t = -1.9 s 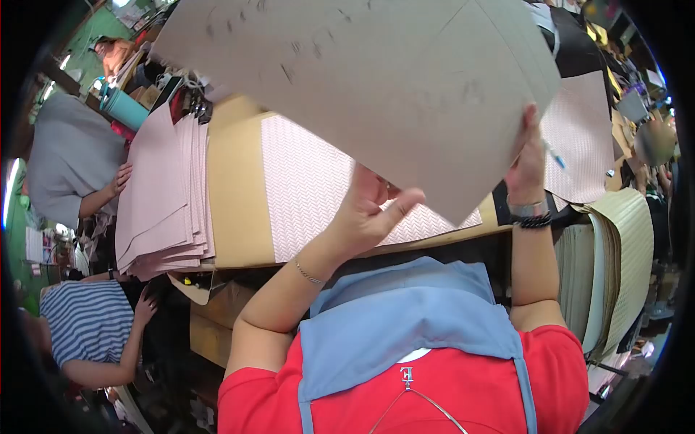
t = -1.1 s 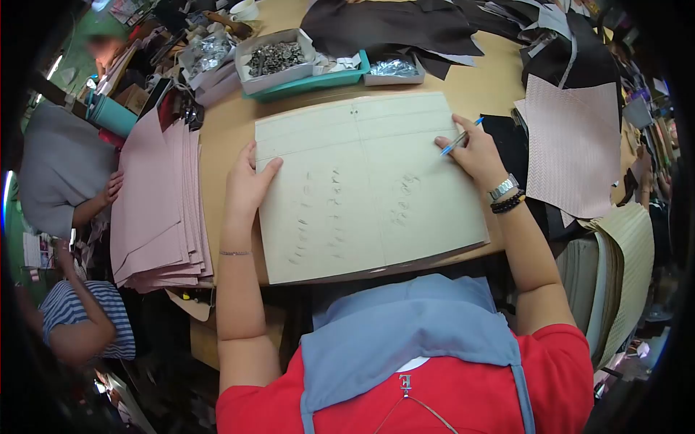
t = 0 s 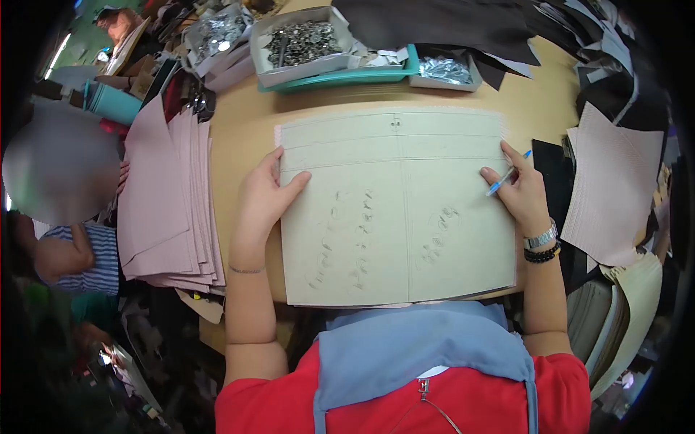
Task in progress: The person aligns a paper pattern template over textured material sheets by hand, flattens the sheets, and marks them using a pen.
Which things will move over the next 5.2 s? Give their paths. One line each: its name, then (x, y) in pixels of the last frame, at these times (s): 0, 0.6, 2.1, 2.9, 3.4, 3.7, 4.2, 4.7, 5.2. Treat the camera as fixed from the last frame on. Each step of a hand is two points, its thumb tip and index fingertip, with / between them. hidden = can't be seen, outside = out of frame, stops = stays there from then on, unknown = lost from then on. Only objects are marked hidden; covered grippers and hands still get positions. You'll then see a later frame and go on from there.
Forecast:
pale green paper pattern template: (400, 204) (406, 204) (396, 218) (403, 207) (399, 204) (399, 200) (403, 228) (409, 228) (397, 216)
blue ballpoint pen: (508, 174) (507, 169) (498, 171) (488, 133) (488, 144) (495, 279) (482, 324) (520, 303) (507, 289)
left hand: (306, 176)/(279, 149) (304, 176)/(275, 150) (307, 181)/(277, 152) (309, 182)/(277, 153) (308, 182)/(276, 152) (306, 178)/(275, 151) (309, 175)/(278, 149) (309, 175)/(277, 148) (320, 229)/(320, 211)
right hand: (485, 174)/(505, 145) (485, 171)/(506, 145) (459, 178)/(485, 142) (472, 136)/(484, 120) (473, 149)/(484, 121) (467, 282)/(479, 272) (458, 336)/(468, 312) (494, 296)/(505, 283) (487, 279)/(495, 271)

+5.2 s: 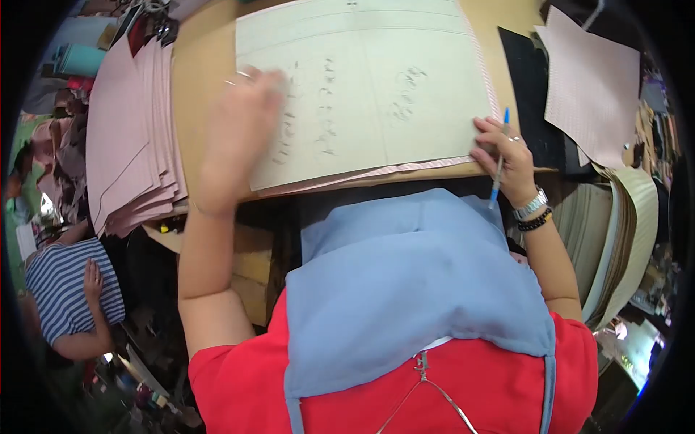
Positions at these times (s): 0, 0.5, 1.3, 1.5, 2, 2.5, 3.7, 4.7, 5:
pale green paper pattern template: (364, 87) (364, 81) (361, 74) (365, 75) (364, 71) (360, 71) (367, 81) stops
blue ballpoint pen: (500, 159) (500, 157) (501, 159) (501, 161) (501, 161) (500, 161) (499, 171) (508, 137) (496, 132)
left hand: (280, 94)/(279, 77) (340, 222)/(337, 198) (272, 45)/(255, 32) (272, 45)/(256, 29) (272, 48)/(257, 26) (271, 47)/(230, 30) (271, 45)/(238, 24) stops
right hand: (475, 150)/(483, 139) (476, 150)/(485, 140) (476, 153)/(486, 143) (476, 153)/(486, 143) (478, 152)/(487, 144) (477, 152)/(486, 143) (484, 138)/(491, 133) (352, 22)/outside (457, 90)/(476, 80)

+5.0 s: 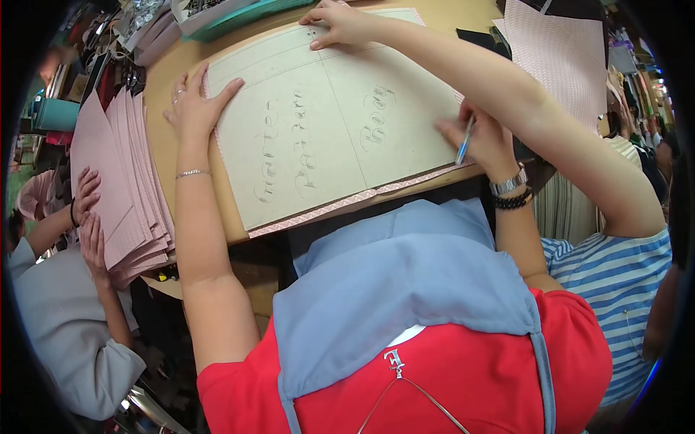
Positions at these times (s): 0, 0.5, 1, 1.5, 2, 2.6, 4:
pale green paper pattern template: (335, 114) (339, 116) (330, 106) (329, 108) (320, 113) (326, 110) (333, 112)
blue ballpoint pen: (466, 139) (400, 167) (370, 154) (333, 114) (319, 124) (314, 116) (310, 115)
left hand: (240, 85)/(203, 66) (240, 86)/(202, 66) (249, 173)/(219, 153) (252, 174)/(235, 152) (233, 187)/(219, 156) (258, 190)/(238, 165) (259, 189)/(242, 166)
right hand: (423, 104)/(440, 91) (387, 189)/(405, 167) (348, 185)/(360, 153) (322, 140)/(320, 114) (311, 151)/(304, 125) (305, 143)/(304, 116) (305, 144)/(300, 113)

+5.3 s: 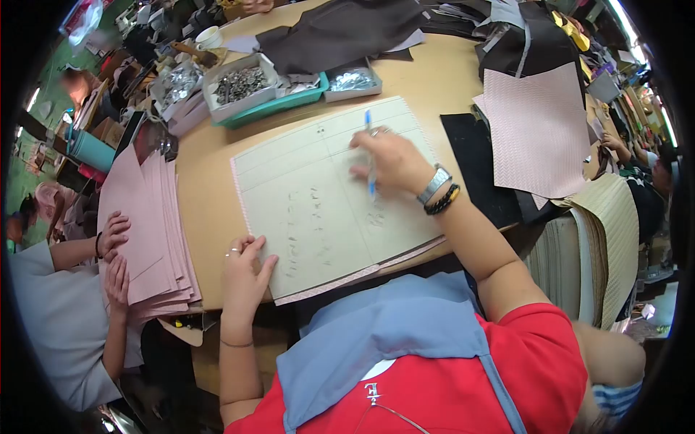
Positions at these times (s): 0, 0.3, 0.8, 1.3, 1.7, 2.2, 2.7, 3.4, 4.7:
pale green paper pattern template: (340, 201) (344, 195) (343, 191) (345, 195) (345, 193) (347, 189) (347, 187) (351, 193) (356, 209)
blue ballpoint pen: (370, 155) (413, 129) (417, 128) (415, 128) (416, 126) (415, 128) (414, 128) (414, 128) (460, 136)
right hand: (358, 172)/(360, 148) (395, 138)/(401, 117) (398, 138)/(400, 116) (400, 138)/(402, 116) (400, 135)/(404, 112) (401, 137)/(404, 117) (401, 136)/(404, 115) (399, 136)/(404, 118) (430, 143)/(423, 135)

